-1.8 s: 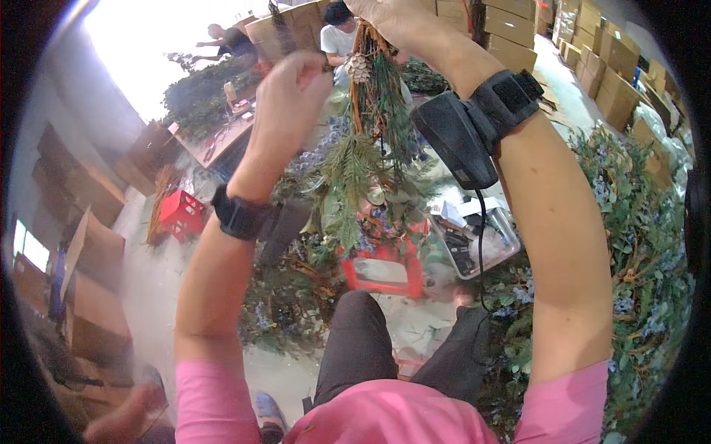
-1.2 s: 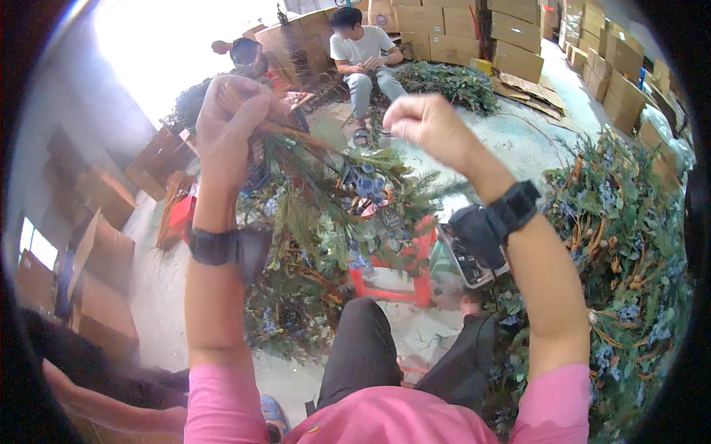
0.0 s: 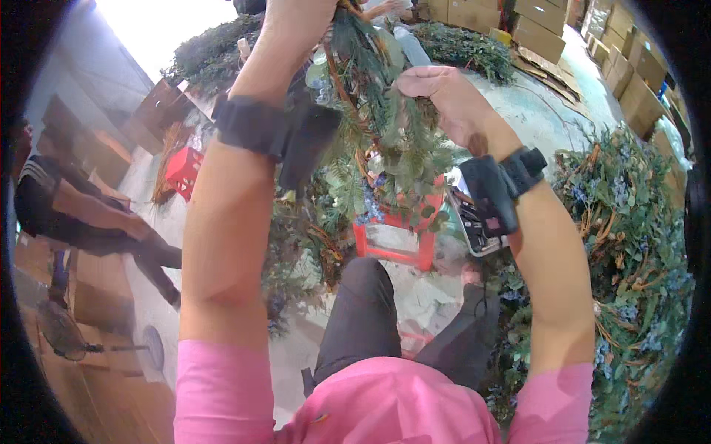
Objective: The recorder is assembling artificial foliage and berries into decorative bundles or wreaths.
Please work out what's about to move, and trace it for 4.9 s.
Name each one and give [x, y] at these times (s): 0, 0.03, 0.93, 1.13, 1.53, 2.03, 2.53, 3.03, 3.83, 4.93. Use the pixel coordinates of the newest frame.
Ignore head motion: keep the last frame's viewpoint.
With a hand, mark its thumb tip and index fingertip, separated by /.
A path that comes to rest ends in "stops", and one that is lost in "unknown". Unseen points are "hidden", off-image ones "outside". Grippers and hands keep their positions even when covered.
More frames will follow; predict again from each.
artificial foliage swag with blue berries and pinecones: [378, 122] [383, 120] [385, 109] [385, 113] [385, 111] [385, 109] [384, 113] [360, 112] [325, 141] [319, 143]
left hand: outside outside outside outside outside outside outside outside [168, 61]/[171, 56] [183, 41]/[185, 39]
right hand: [399, 81]/[395, 86] [403, 81]/[399, 86] [404, 149]/[407, 135] [380, 161]/[382, 153] [392, 160]/[395, 144] [388, 150]/[395, 149] [373, 152]/[382, 163] [435, 163]/[429, 168] [397, 157]/[391, 154] [406, 172]/[393, 166]

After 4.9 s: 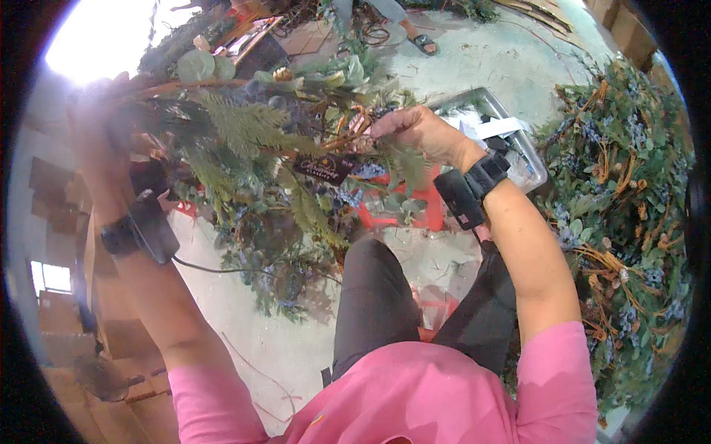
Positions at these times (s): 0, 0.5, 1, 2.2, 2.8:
artificial foliage swag with blue berries and pinecones: [272, 139] [286, 124] [310, 114] stops
left hand: [96, 87]/[99, 82] [113, 59]/[113, 56] [135, 27]/[133, 23] [128, 62]/[135, 44] [124, 57]/[128, 23]
right hand: [393, 143]/[376, 139] [389, 113]/[390, 124] [390, 195]/[387, 197] [396, 162]/[399, 170] [387, 164]/[388, 168]

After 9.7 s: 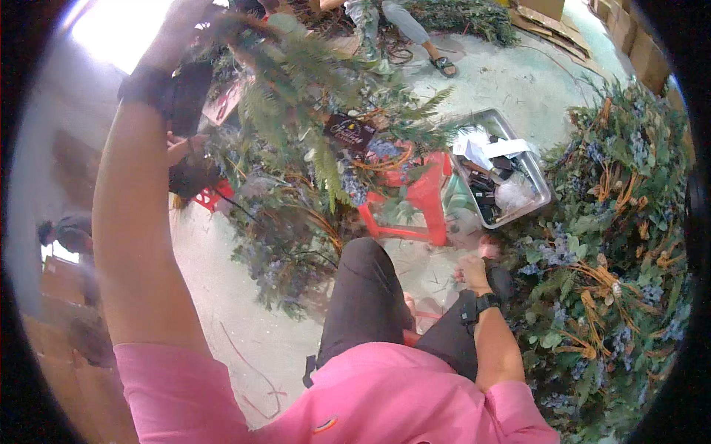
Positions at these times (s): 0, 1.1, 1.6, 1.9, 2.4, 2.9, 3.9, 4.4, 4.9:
artificial foliage swag with blue berries and pinecones: [317, 111] [385, 83] [371, 104] [362, 118] [320, 107] [328, 122] [328, 123] [320, 110] [300, 106]
left hand: outside/[220, 7] outside unknown
right hand: [461, 259]/[461, 262] [473, 266]/[475, 267] [464, 267]/[466, 270] [471, 273]/[471, 273] [453, 275]/[454, 277] [451, 279]/[451, 278] [443, 223]/[444, 224] [391, 188]/[392, 175] [371, 104]/[373, 99]

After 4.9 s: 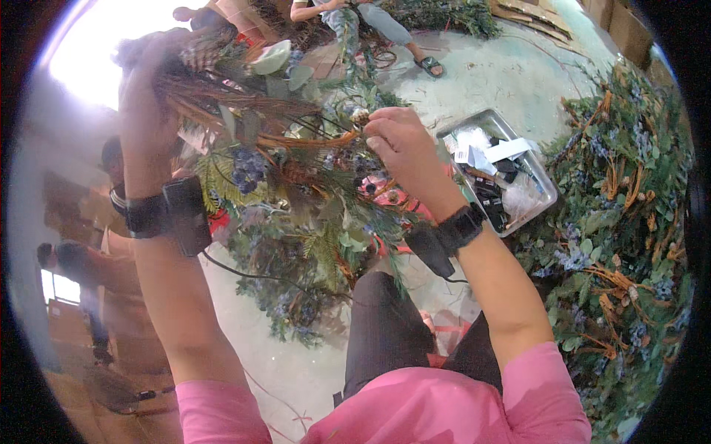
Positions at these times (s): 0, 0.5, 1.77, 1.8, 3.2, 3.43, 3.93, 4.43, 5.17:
artificial foliage swag with blue berries and pinecones: [289, 155] [272, 164] [283, 180] [285, 179] [284, 189] [284, 188] [282, 190] [241, 201] [209, 234]
left hand: [171, 46]/[175, 37] [154, 48]/[165, 41] [115, 132]/[123, 116] [112, 130]/[122, 115] [90, 177]/[98, 163] [86, 186]/[94, 171] [94, 185]/[99, 178] [96, 195]/[99, 177] [111, 176]/[123, 141]
right hand: [374, 137]/[374, 130] [358, 158]/[360, 155] [410, 181]/[403, 171] [410, 184]/[403, 174] [405, 172]/[407, 166] [427, 166]/[421, 162] [406, 181]/[411, 187] [427, 143]/[426, 138] [224, 174]/[217, 142]

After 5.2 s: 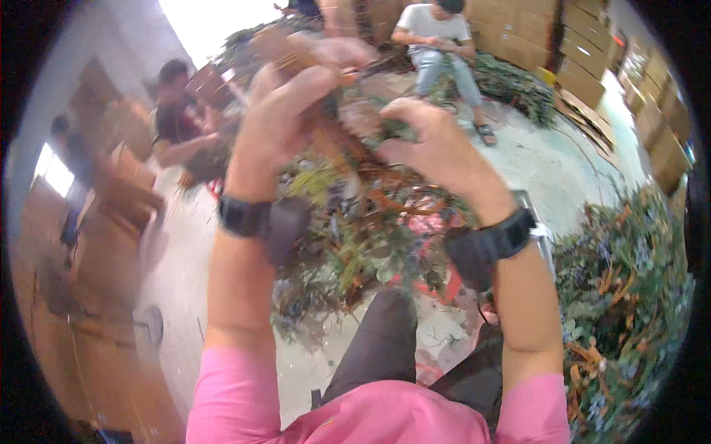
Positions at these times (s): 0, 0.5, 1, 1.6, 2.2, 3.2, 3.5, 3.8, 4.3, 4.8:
artificial foliage swag with blue berries and pinecones: [367, 183] [489, 192] [434, 177] [449, 186] [460, 205] [493, 213] [499, 215] [500, 223] [453, 226] [421, 231]
right hand: [390, 146]/[389, 118] [533, 78]/[542, 87] [437, 135]/[451, 118] [439, 280]/[441, 275] [478, 152]/[482, 146] [524, 132]/[519, 149] [527, 165]/[523, 164] [534, 130]/[525, 121] [530, 232]/[531, 236] [457, 254]/[451, 254]

